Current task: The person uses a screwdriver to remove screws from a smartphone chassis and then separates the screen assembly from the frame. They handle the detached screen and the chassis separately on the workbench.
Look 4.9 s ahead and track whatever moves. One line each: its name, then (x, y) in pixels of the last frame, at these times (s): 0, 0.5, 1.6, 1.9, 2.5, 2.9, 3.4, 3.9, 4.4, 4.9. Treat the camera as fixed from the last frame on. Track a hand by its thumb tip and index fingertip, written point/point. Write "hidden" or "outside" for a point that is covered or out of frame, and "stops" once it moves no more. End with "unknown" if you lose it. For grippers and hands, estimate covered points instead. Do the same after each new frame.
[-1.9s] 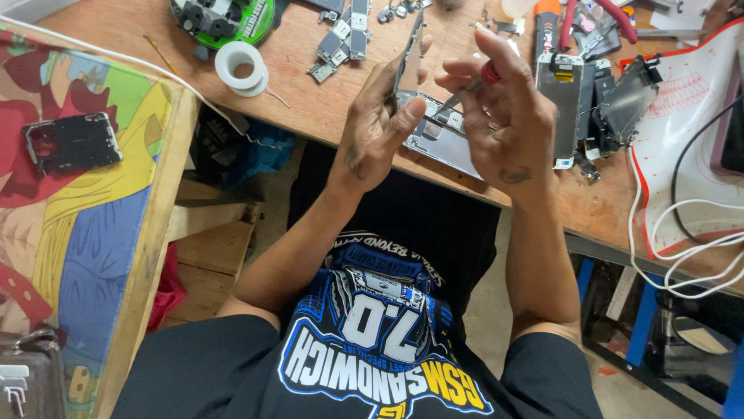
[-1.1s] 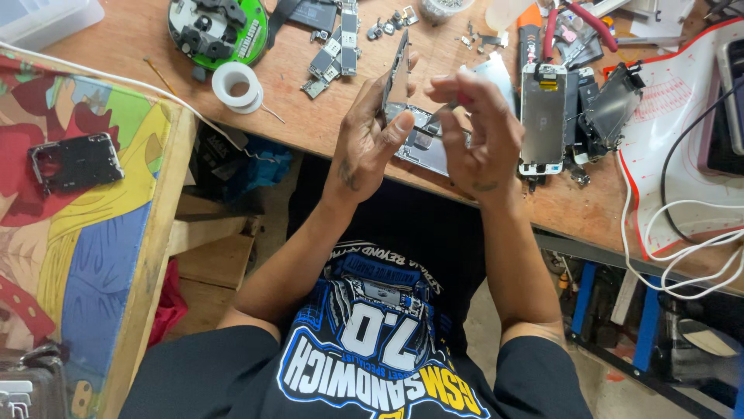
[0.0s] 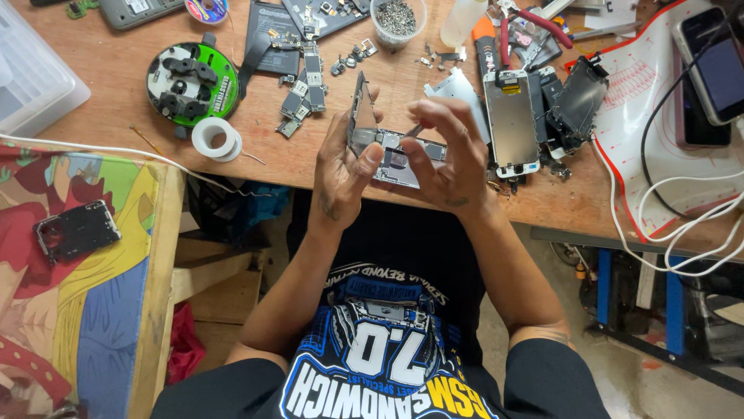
red-capped precision screwdriver: (416, 129) (412, 128) (390, 158) (387, 160) (405, 6) (403, 8) (457, 47) (423, 111) (418, 109) (414, 111)
smartphone screen assembly: (362, 114) (366, 117) (362, 120) (362, 121) (355, 127) (350, 128) (347, 122) stops
left hand: (380, 151)/(372, 96) (390, 154)/(374, 98) (370, 170)/(372, 97) (368, 173)/(372, 97) (375, 159)/(372, 96) (372, 156)/(371, 95) (366, 153)/(368, 103) (364, 150)/(362, 105) stops
right hand: (405, 142)/(424, 106) (402, 134)/(426, 93) (399, 165)/(403, 151) (396, 169)/(404, 145) (410, 25)/(418, 8) (408, 19)/(413, 16) (454, 47)/(449, 58) (398, 120)/(421, 83) (395, 116)/(415, 81) (384, 119)/(417, 70)

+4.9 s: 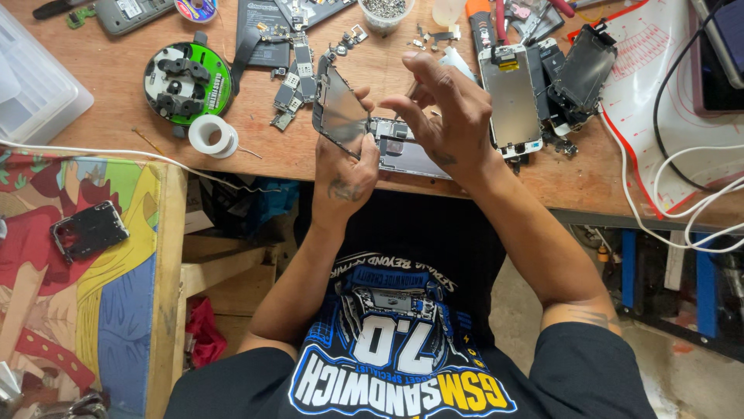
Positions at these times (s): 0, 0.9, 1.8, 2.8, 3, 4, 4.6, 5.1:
red-capped precision screwdriver: (410, 95) (405, 100) (416, 86) (394, 132) (385, 134) (439, 11) (420, 98) (411, 100)
right hand: (381, 106)/(410, 51) (392, 119)/(399, 75) (412, 91)/(426, 41) (389, 130)/(385, 125) (386, 127)/(387, 116) (414, 5)/(425, 21) (394, 109)/(418, 59) (387, 110)/(399, 64)

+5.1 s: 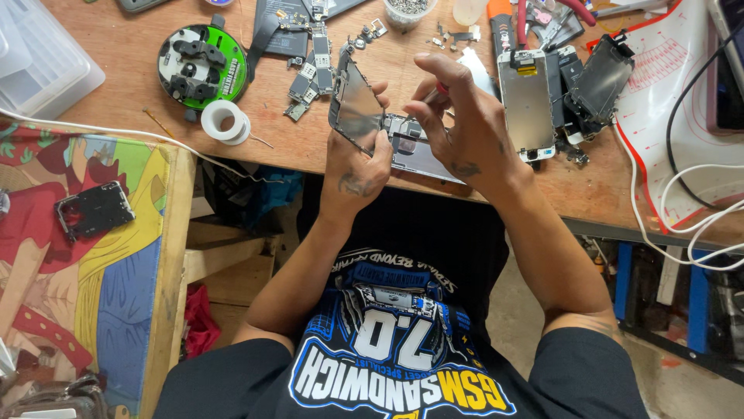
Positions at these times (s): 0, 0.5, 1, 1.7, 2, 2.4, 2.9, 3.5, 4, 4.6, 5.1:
red-capped precision screwdriver: (432, 98) (419, 102) (427, 99) (422, 104) (421, 107) (424, 102) (436, 93) (451, 84) (410, 116) (405, 130) (419, 124)
left hand: (381, 137)/(380, 92) (381, 138)/(378, 98) (383, 136)/(384, 90) (380, 138)/(379, 90) (380, 137)/(380, 90) (380, 137)/(377, 91) (382, 135)/(380, 90) (379, 137)/(385, 104) (383, 138)/(379, 96) (383, 138)/(393, 122) (385, 137)/(383, 95)
right hand: (408, 107)/(425, 60) (388, 109)/(408, 55) (406, 110)/(417, 60) (412, 118)/(424, 60) (409, 125)/(419, 68) (416, 125)/(424, 59) (416, 109)/(428, 45) (436, 97)/(477, 24) (401, 140)/(418, 123) (408, 139)/(422, 137) (421, 115)/(424, 116)

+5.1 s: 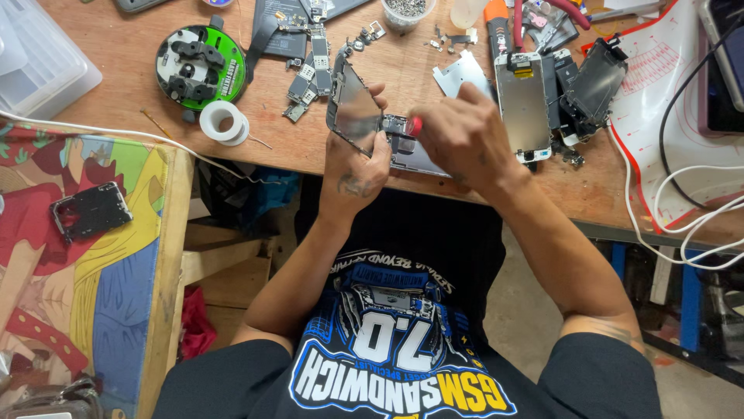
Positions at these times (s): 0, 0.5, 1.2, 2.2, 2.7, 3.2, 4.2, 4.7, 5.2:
red-capped precision screwdriver: (415, 126) outside (464, 35) (395, 81) (420, 8) (427, 36) (443, 101) (447, 91) (444, 100)
left hand: (381, 138)/(379, 96) (386, 134)/(383, 84) (383, 134)/(381, 96) (380, 137)/(384, 117) (378, 135)/(371, 87) (377, 136)/(374, 92) (381, 135)/(370, 97) (379, 135)/(370, 95) (378, 136)/(384, 114)
right hand: (416, 117)/(420, 118) outside (451, 45)/(468, 48) (379, 97)/(398, 92) (409, 20)/(415, 19) unknown

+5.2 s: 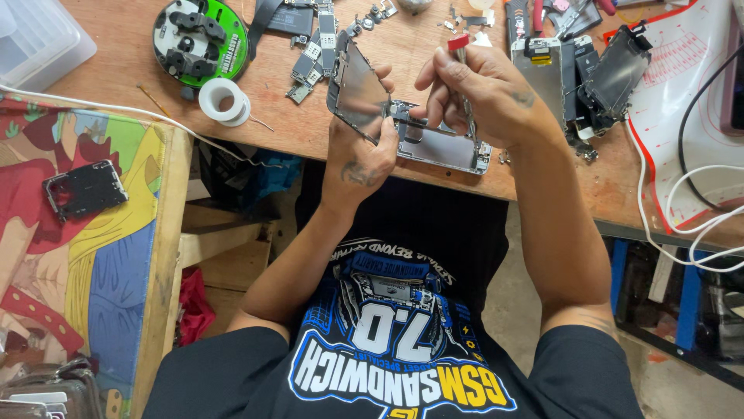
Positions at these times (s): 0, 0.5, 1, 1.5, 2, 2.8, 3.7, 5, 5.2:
red-capped precision screwdriver: (465, 87) (463, 77) (465, 78) (471, 79) (470, 83) (482, 78) (465, 88) (473, 84) (471, 84)
left hand: (391, 122)/(400, 98) (388, 120)/(394, 94) (389, 120)/(395, 90) (388, 121)/(387, 76) (388, 120)/(389, 79) (396, 116)/(391, 96) (394, 115)/(392, 87) stops
right hand: (444, 54)/(426, 84) (445, 44)/(431, 74) (446, 43)/(432, 73) (452, 43)/(432, 71) (453, 46)/(431, 75) (470, 38)/(441, 67) (448, 49)/(428, 74) (458, 46)/(432, 72) (459, 46)/(433, 72)

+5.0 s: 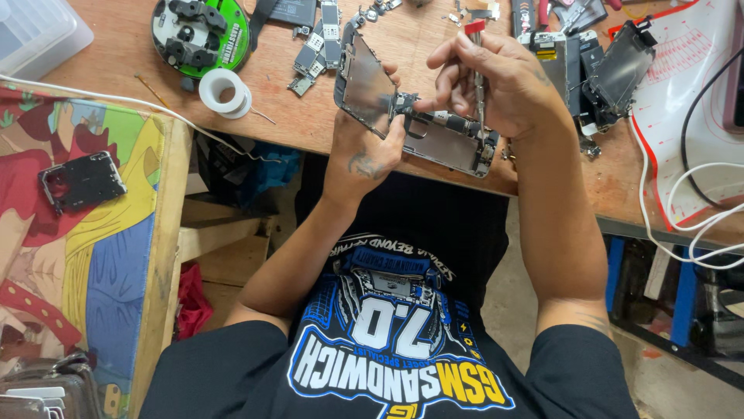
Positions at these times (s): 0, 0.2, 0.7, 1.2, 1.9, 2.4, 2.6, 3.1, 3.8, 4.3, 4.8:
red-capped precision screwdriver: (479, 77) (477, 77) (479, 77) (480, 75) (476, 79) (477, 79) (476, 79) (473, 79) (476, 74) (455, 103) (452, 105)
smartphone screen assembly: (366, 84) (367, 83) (368, 83) (365, 82) (364, 83) (371, 83) (372, 82) (369, 85) (348, 83) (327, 77) (334, 72)
open smartphone chassis: (448, 140) (449, 140) (447, 139) (447, 137) (446, 137) (449, 137) (450, 136) (452, 135) (452, 133) (427, 126) (433, 113)
left hand: (405, 120)/(389, 76) (403, 119)/(392, 77) (402, 120)/(412, 98) (402, 121)/(386, 87) (404, 122)/(395, 81) (404, 126)/(398, 87) (403, 123)/(393, 79) (402, 117)/(408, 91) (399, 108)/(381, 68) (378, 85)/(367, 52) (362, 73)/(377, 50)
right hand: (464, 37)/(437, 64) (466, 37)/(438, 64) (469, 36)/(439, 65) (473, 30)/(441, 61) (467, 36)/(436, 65) (469, 38)/(439, 64) (465, 38)/(437, 64) (458, 38)/(436, 60) (465, 34)/(438, 54) (433, 129)/(455, 101) (418, 134)/(458, 108)

